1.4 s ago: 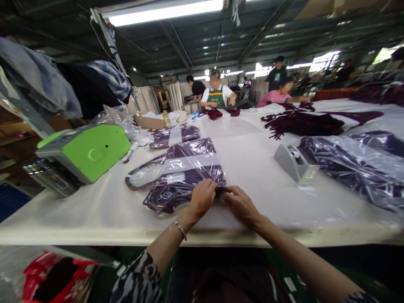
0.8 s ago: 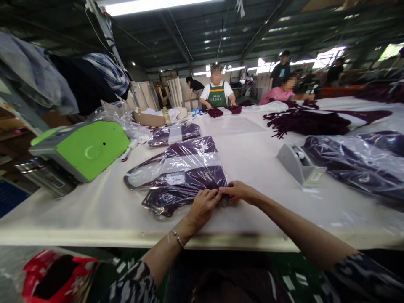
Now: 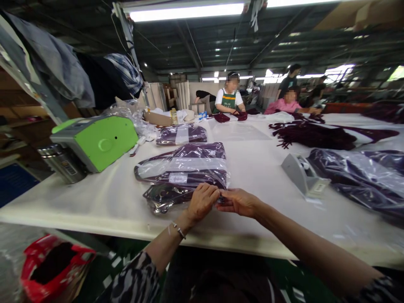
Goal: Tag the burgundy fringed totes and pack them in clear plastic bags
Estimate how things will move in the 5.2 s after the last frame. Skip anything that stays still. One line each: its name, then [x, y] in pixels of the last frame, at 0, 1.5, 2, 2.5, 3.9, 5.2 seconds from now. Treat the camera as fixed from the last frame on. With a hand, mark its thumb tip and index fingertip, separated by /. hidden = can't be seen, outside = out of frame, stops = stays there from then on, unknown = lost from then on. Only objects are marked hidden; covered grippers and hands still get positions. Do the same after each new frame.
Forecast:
burgundy totes in clear plastic bag: [186, 175] [188, 171] [188, 171] [189, 175] [184, 175] [173, 188]
left hand: [218, 195]/[219, 194] [214, 198]/[226, 197] [215, 199]/[226, 197] [221, 199]/[229, 196] [226, 192]/[233, 189] [110, 232]/[119, 217]
right hand: [217, 191]/[219, 193] [308, 168]/[315, 170] [324, 178]/[328, 177] [297, 193]/[298, 195] unknown

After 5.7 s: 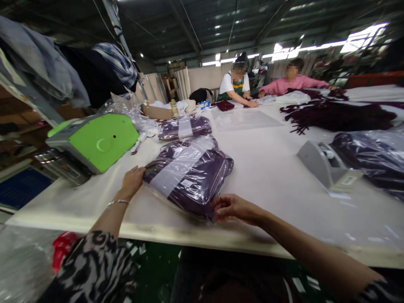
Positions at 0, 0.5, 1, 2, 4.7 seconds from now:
left hand: [140, 175]/[146, 170] [208, 221]/[206, 206] [203, 218]/[206, 212] [209, 216]/[211, 213] [191, 213]/[202, 208]
right hand: [216, 212]/[215, 208] [211, 208]/[201, 200] [211, 216]/[206, 211] [218, 214]/[209, 210] [310, 186]/[313, 190]

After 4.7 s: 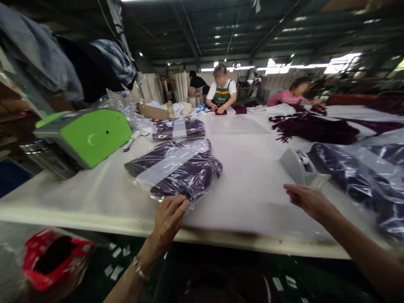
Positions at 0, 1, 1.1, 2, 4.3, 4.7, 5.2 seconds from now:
burgundy totes in clear plastic bag: [175, 171] [167, 172] [168, 171] [174, 167] [174, 123] stops
left hand: [179, 206]/[190, 201] [182, 207]/[192, 202] [181, 203]/[191, 198] [201, 191]/[207, 183] [163, 138]/[159, 132] [163, 146]/[161, 141] [180, 169]/[176, 162]
right hand: [285, 186]/[287, 189] [191, 210]/[199, 206] [191, 210]/[199, 204] [210, 188]/[200, 179] [195, 143]/[195, 137] [202, 156]/[201, 151] unknown

